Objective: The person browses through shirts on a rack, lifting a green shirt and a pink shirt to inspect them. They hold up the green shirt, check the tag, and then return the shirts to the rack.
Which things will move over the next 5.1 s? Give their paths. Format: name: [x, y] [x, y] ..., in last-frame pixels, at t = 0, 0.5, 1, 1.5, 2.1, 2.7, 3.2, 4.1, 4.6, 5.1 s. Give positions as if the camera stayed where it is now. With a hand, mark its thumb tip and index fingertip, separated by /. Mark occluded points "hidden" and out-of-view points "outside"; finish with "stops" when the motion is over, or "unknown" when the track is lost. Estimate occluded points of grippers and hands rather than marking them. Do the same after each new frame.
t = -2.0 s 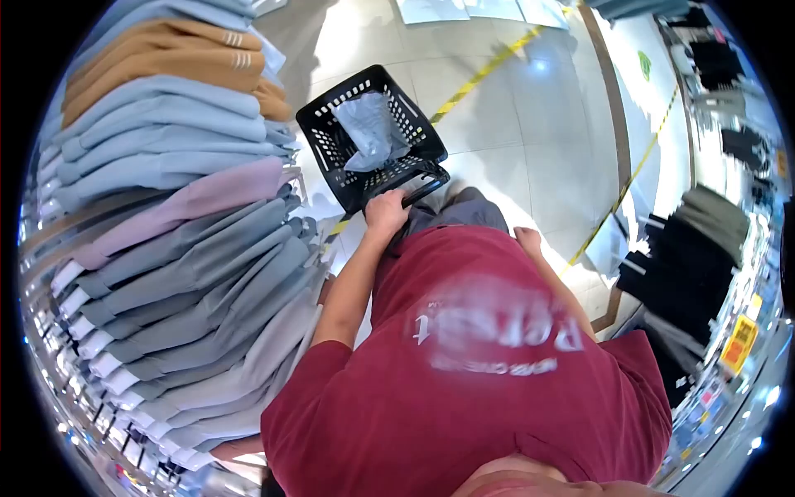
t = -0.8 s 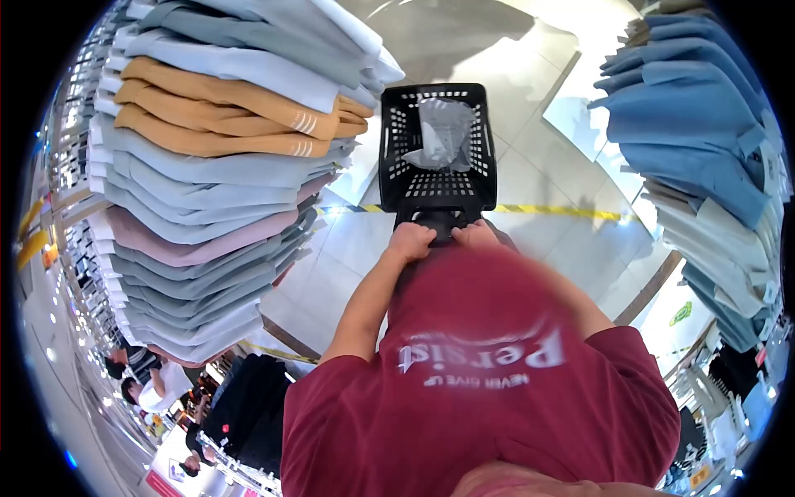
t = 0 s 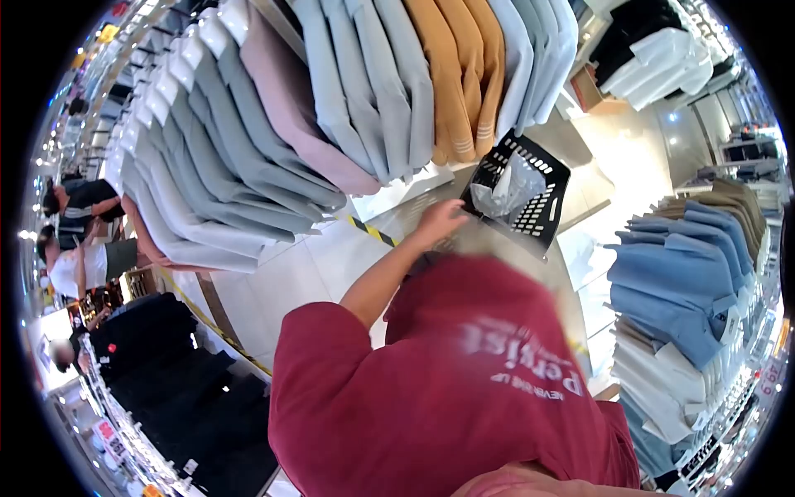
black plastic shopping basket: [518, 193] [510, 186] [510, 186] [506, 189] stops
left hand: [465, 220]/[460, 203] [373, 162]/[356, 146] [401, 135]/[393, 134] [349, 177]/[313, 172] [402, 132]/[395, 133] [282, 177]/[237, 188] [305, 150]/[266, 142] [172, 225]/[156, 243] [203, 204]/[175, 219] [206, 209]/[182, 220]
right hand: [530, 300]/[541, 293] [522, 282]/[529, 278] [513, 287]/[518, 285] [516, 287]/[521, 286] [517, 290]/[521, 289] [523, 280]/[528, 278] [515, 279]/[519, 277] [507, 274]/[511, 273] [508, 276]/[512, 276] [506, 282]/[509, 282]

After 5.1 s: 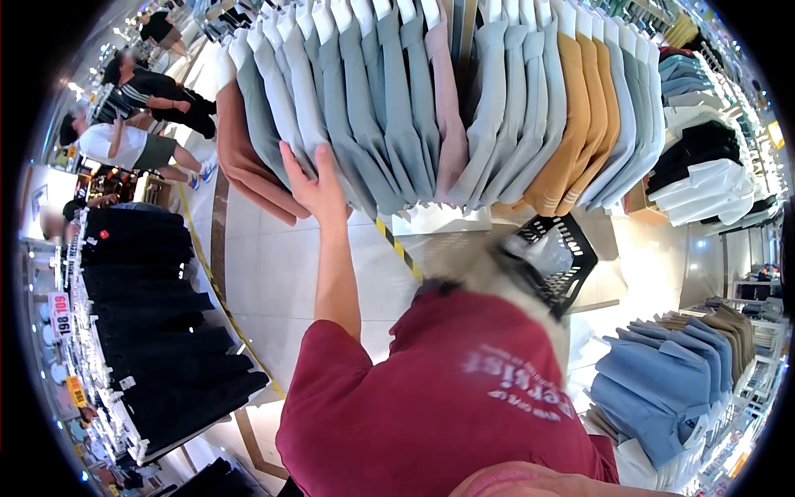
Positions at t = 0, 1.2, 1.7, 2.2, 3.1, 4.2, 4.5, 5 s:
black plastic shopping basket: [548, 258] [538, 279] [508, 274] [476, 256] stops
gray-green polo shirt on a hanger: [261, 124] [261, 124] [261, 124] [261, 124] [249, 119] [271, 203] [316, 250] [385, 316]
salmon-pink polo shirt on a hanger: [242, 162] [242, 162] [242, 162] [242, 162] [188, 129] [196, 156] [205, 163] [226, 151]
left hand: [321, 147]/[284, 144] [251, 249]/[227, 228] [235, 222]/[224, 203] [228, 197]/[229, 176] [208, 152]/[203, 117] [212, 158]/[206, 121] [220, 160]/[216, 118] [243, 151]/[235, 107]
right hand: [524, 338]/[526, 339] [523, 318]/[534, 309] [513, 337]/[527, 332] [292, 230]/[291, 218] [238, 122]/[258, 104] [258, 288]/[296, 267] [311, 381]/[360, 360] [366, 461]/[398, 443]

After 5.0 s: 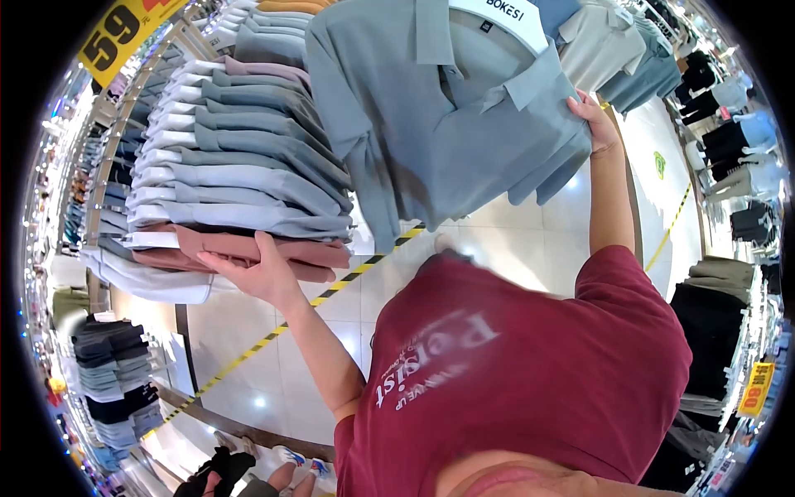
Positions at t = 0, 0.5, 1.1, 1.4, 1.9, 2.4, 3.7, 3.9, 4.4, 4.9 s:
gray-green polo shirt on a hanger: [447, 124] [501, 146] [440, 271] [347, 287] [260, 315] [221, 293] [230, 294] [241, 290] [244, 280] [270, 233]
salmon-pink polo shirt on a hanger: [248, 252] [234, 255] [231, 256] [216, 265] [197, 238] [197, 238] [221, 256] [264, 267] [392, 235] [460, 157]
left hand: [257, 231]/[202, 249] [236, 266]/[210, 266] [171, 200]/[128, 222] [166, 233]/[124, 231] [159, 324]/[149, 305] [115, 239]/[120, 230] [124, 246]/[122, 250] [123, 246]/[122, 251] [125, 241]/[126, 249] [186, 237]/[171, 229]
right hand: [569, 99]/[548, 87] [605, 145]/[593, 110] [570, 219]/[536, 185] [434, 265]/[404, 235] [302, 310]/[292, 285] [211, 285]/[209, 263] [236, 258]/[214, 238] [306, 266]/[280, 241] [474, 229]/[456, 202] [576, 176]/[568, 137]

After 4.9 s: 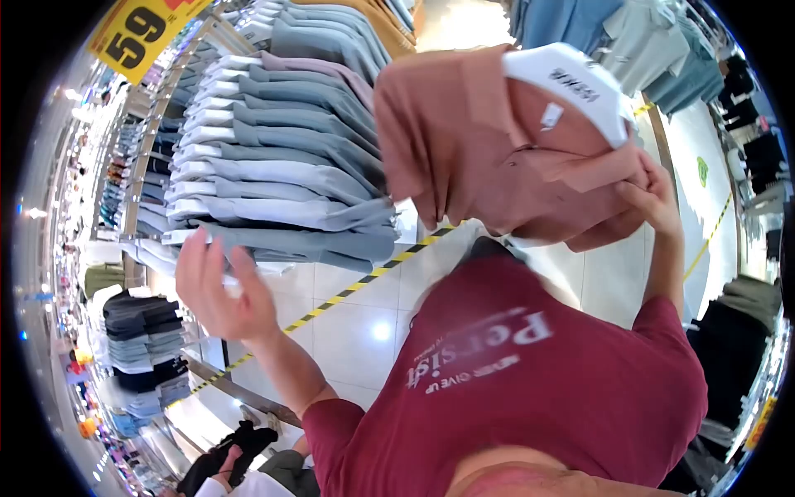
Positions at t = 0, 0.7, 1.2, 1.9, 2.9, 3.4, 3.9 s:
gray-green polo shirt on a hanger: [288, 245] [288, 245] [288, 245] [288, 245] [289, 257] [295, 260] [260, 255]
salmon-pink polo shirt on a hanger: [503, 162] [505, 70] [400, 47] [333, 70] [323, 81] stops
left hand: [226, 241]/[210, 235] [295, 69]/[296, 72] [283, 94]/[286, 100] [285, 94]/[287, 98] [361, 239]/[331, 248] [382, 267]/[372, 256] [255, 267]/[227, 274]
right hand: [618, 190]/[612, 148] [592, 77]/[571, 49] [464, 40]/[438, 26] [300, 60]/[289, 58] [364, 235]/[349, 227] [309, 238]/[277, 226] [317, 233]/[293, 218]

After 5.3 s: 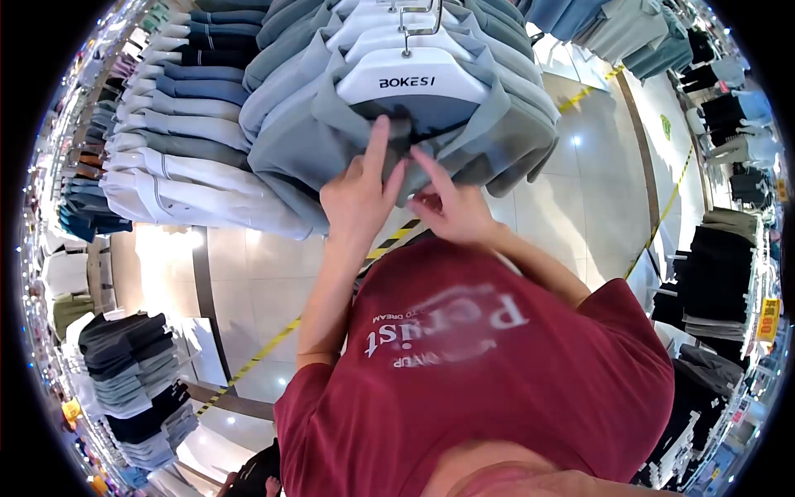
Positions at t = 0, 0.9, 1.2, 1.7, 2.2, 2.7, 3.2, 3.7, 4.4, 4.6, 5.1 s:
gray-green polo shirt on a hanger: [400, 162] [383, 184] [377, 195] [333, 204] stops
gray-green polo shirt with a black tag cord: [186, 147] [186, 147] [186, 147] [186, 147] [182, 180] [188, 181] [266, 207] [394, 212] [459, 218] [458, 216] [451, 245]
left hand: [404, 162]/[374, 121] [381, 184]/[377, 163] [370, 188]/[363, 165] [196, 177]/[138, 177] [189, 227]/[134, 220] [193, 229]/[142, 222] [190, 235]/[140, 228] [195, 229]/[145, 218] [342, 218]/[331, 206] [330, 230]/[323, 217] [330, 277]/[326, 266]
right hand: [412, 209]/[413, 155] [457, 136]/[481, 105] [456, 143]/[470, 121] [258, 237]/[235, 220] [187, 194]/[181, 154] [187, 178]/[187, 149] [295, 216]/[293, 180] [547, 235]/[537, 186] [550, 187]/[540, 161] [553, 189]/[538, 162] [549, 224]/[543, 203]

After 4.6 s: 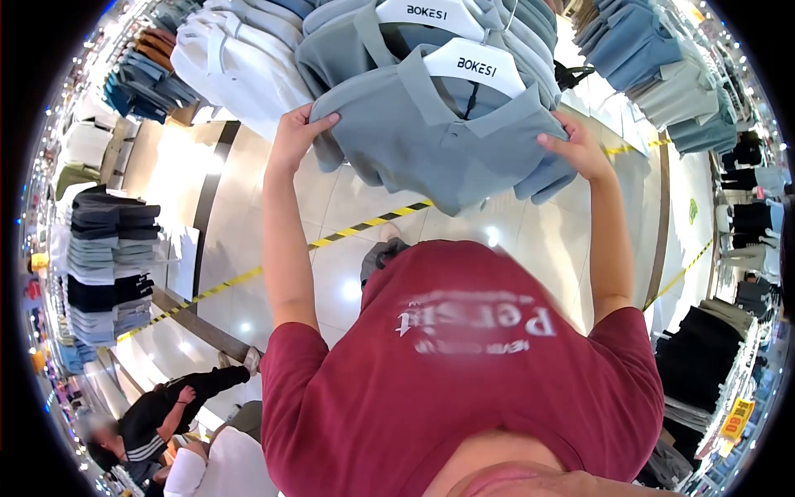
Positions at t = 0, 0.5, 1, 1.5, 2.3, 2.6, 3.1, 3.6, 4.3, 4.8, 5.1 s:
gray-green polo shirt with a black tag cord: [447, 143] [433, 167] [435, 189] [430, 112] [434, 102] [450, 112] [452, 112] [434, 100] [421, 94] [416, 93] [481, 111]
left hand: [336, 117]/[335, 110] [319, 166]/[320, 155] [324, 163]/[326, 159] [304, 73]/[306, 76] outside outside [418, 33]/[412, 9] [375, 18]/[368, 5] [327, 49]/[318, 27] [520, 156]/[540, 120] [492, 160]/[524, 142]
right hand: [539, 140]/[533, 120] [531, 174]/[528, 153] [523, 192]/[524, 170] [540, 97]/[538, 80] [533, 106]/[531, 83] [540, 124]/[537, 106] [539, 137]/[540, 117] [521, 92]/[518, 74] [511, 109]/[525, 96] [490, 161]/[506, 140] [534, 159]/[543, 149]

